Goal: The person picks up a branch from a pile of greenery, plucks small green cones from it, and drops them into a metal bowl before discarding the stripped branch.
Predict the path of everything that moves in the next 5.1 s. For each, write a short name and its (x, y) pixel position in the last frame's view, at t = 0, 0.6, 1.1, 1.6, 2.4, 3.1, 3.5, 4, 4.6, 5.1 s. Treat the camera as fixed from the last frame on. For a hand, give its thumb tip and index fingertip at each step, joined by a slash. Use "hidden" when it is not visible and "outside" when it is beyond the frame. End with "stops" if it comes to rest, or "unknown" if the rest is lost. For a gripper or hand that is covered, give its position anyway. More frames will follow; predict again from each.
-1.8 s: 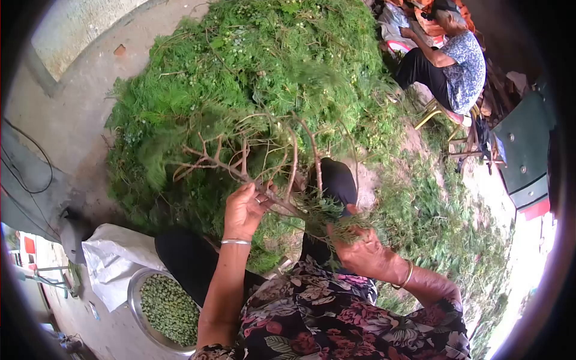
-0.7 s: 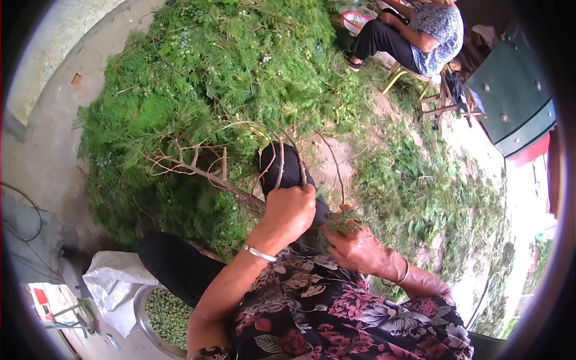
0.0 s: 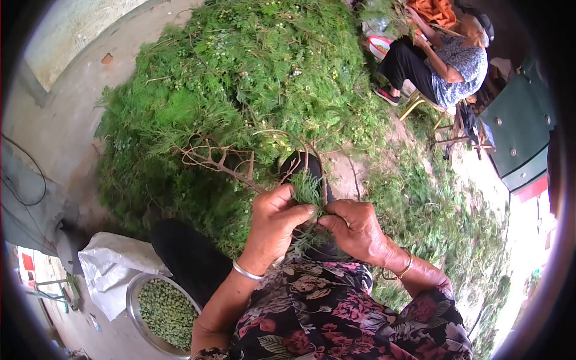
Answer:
leafy cypress branch: (248, 180) (253, 180) (253, 180) (253, 180) (249, 139) (305, 148) (312, 164) (283, 167) (257, 169) (263, 171)
small green cypress sprig: (308, 196) (356, 159) (358, 157) hidden hidden hidden hidden hidden hidden hidden
small green cone: (313, 214) (166, 221) hidden hidden hidden hidden hidden hidden hidden hidden
left hand: (312, 205)/(311, 199) (156, 223)/(165, 219) (148, 298)/(149, 297) (230, 216)/(231, 216) (272, 223)/(275, 237) (225, 209)/(233, 203) (253, 212)/(249, 209) (255, 227)/(255, 222) (207, 243)/(198, 235) (219, 225)/(217, 228)
right hand: (322, 219)/(330, 217) (361, 166)/(355, 169) (381, 154)/(377, 161) (387, 162)/(398, 143) (270, 155)/(266, 147) (383, 220)/(371, 207) (396, 222)/(389, 214) (277, 191)/(283, 191) (243, 204)/(251, 209) (246, 223)/(251, 223)

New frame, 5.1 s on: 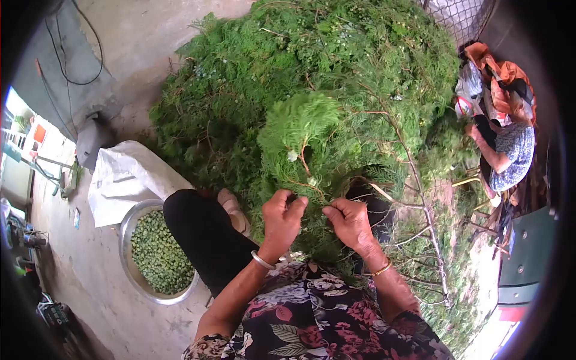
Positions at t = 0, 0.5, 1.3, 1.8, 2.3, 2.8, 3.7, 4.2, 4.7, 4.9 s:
handful of small green cones: hidden (298, 190) (294, 197) (299, 193) (281, 171) (230, 152) (262, 185) (283, 205) (322, 213) (303, 203)
left hand: (301, 198)/(295, 200) (304, 197)/(306, 185) (301, 199)/(297, 188) (310, 192)/(305, 190) (296, 171)/(288, 159) (221, 146)/(227, 149) (299, 205)/(292, 214) (278, 207)/(286, 201) (327, 215)/(325, 209) (297, 205)/(303, 204)
right hand: (327, 209)/(330, 211) (324, 213)/(333, 216) (333, 201)/(344, 211) (329, 210)/(340, 219) (330, 208)/(340, 220) (334, 207)/(343, 220) (333, 203)/(335, 214) (335, 198)/(335, 200) (330, 209)/(332, 201) (338, 202)/(339, 202)

